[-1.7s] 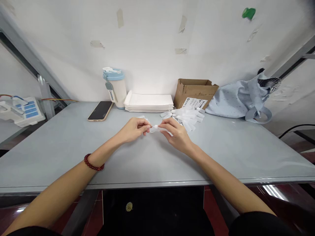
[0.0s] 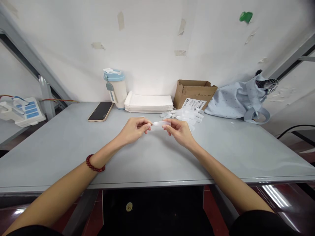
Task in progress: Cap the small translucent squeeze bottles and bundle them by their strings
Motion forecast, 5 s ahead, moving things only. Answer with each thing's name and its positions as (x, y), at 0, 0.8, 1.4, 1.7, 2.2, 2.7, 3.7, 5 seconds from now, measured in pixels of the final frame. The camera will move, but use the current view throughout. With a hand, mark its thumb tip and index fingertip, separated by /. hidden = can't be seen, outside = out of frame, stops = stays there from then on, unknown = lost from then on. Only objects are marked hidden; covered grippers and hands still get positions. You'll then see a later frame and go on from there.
left hand: (152, 125)/(152, 129) (153, 124)/(150, 127) (153, 124)/(150, 128) (152, 125)/(150, 129) (153, 127)/(151, 130) (154, 126)/(151, 130) (152, 128)/(149, 134) (150, 132)/(145, 138)

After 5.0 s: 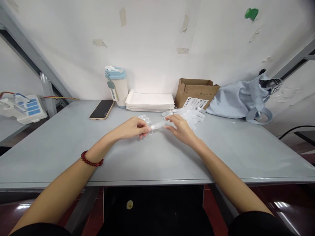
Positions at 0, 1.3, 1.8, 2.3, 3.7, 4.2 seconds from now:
small translucent squeeze bottle with string: (158, 125) (146, 125) hidden hidden hidden hidden
small translucent squeeze bottle with string: hidden (177, 116) (167, 121) (167, 121) (163, 126) (162, 127)
left hand: (151, 131)/(146, 137) (143, 125)/(134, 133) (152, 124)/(153, 120) (153, 128)/(153, 129) (153, 130)/(150, 137) (154, 130)/(150, 137)
right hand: (165, 126)/(163, 120) (179, 113)/(178, 112) (171, 114)/(173, 127) (171, 114)/(174, 126) (165, 118)/(168, 129) (164, 121)/(167, 131)

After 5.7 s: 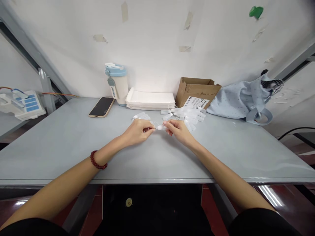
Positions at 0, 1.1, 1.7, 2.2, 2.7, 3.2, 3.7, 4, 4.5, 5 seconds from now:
small translucent squeeze bottle with string: (163, 127) (163, 123) (164, 125) (164, 125) (159, 125) (149, 127) (149, 130) (150, 131) (148, 132) (148, 132)
small translucent squeeze bottle with string: hidden hidden hidden hidden hidden hidden (171, 118) (169, 119) (164, 119) (162, 120)
left hand: (154, 129)/(154, 134) (153, 126)/(155, 125) (153, 127)/(154, 129) (153, 128)/(155, 130) (149, 125)/(149, 129) (138, 129)/(133, 132) (141, 126)/(134, 130) (149, 131)/(150, 128) (151, 122)/(150, 118) (151, 119)/(149, 124)
right hand: (163, 122)/(169, 132) (164, 118)/(171, 128) (165, 118)/(166, 128) (164, 119)/(165, 129) (168, 117)/(167, 119) (174, 125)/(163, 120) (171, 121)/(168, 119) (169, 122)/(168, 120) (166, 120)/(163, 117) (164, 123)/(161, 119)

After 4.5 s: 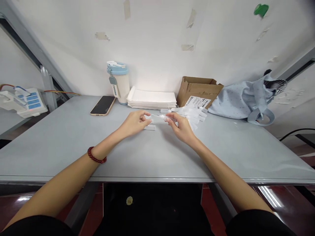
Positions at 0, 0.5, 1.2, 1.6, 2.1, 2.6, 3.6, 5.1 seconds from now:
left hand: (152, 121)/(151, 117) (152, 118)/(150, 123) (153, 119)/(154, 123) (154, 119)/(154, 123) (154, 119)/(154, 123) (154, 119)/(154, 123) (154, 120)/(154, 125) (155, 123)/(152, 129)
right hand: (168, 119)/(165, 117) (166, 122)/(163, 118) (165, 123)/(162, 119) (165, 124)/(162, 119) (165, 123)/(162, 119) (165, 123)/(162, 119) (165, 124)/(162, 121) (167, 125)/(160, 123)

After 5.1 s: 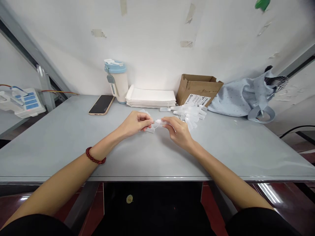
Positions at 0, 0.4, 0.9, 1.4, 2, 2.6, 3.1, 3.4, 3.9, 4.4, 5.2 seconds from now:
small translucent squeeze bottle with string: (162, 122) (161, 123) (160, 121) (158, 122) (149, 121) (149, 121) (149, 121) (149, 121) hidden hidden hidden
small translucent squeeze bottle with string: hidden hidden hidden hidden (181, 127) (179, 124) (178, 122) (175, 122) (168, 124) (167, 123) (166, 125)
left hand: (154, 122)/(151, 128) (155, 123)/(151, 129) (151, 117)/(149, 125) (153, 121)/(149, 128) (140, 112)/(139, 111) (146, 125)/(146, 121) (147, 120)/(145, 124) (148, 121)/(146, 125) (153, 122)/(154, 115) (153, 120)/(154, 124) (153, 122)/(154, 126)
right hand: (166, 124)/(160, 122) (165, 125)/(159, 123) (163, 124)/(157, 120) (161, 125)/(155, 122) (179, 119)/(179, 118) (173, 126)/(176, 129) (176, 125)/(180, 122) (173, 125)/(174, 121) (166, 125)/(165, 125) (166, 125)/(164, 124) (164, 127)/(162, 127)

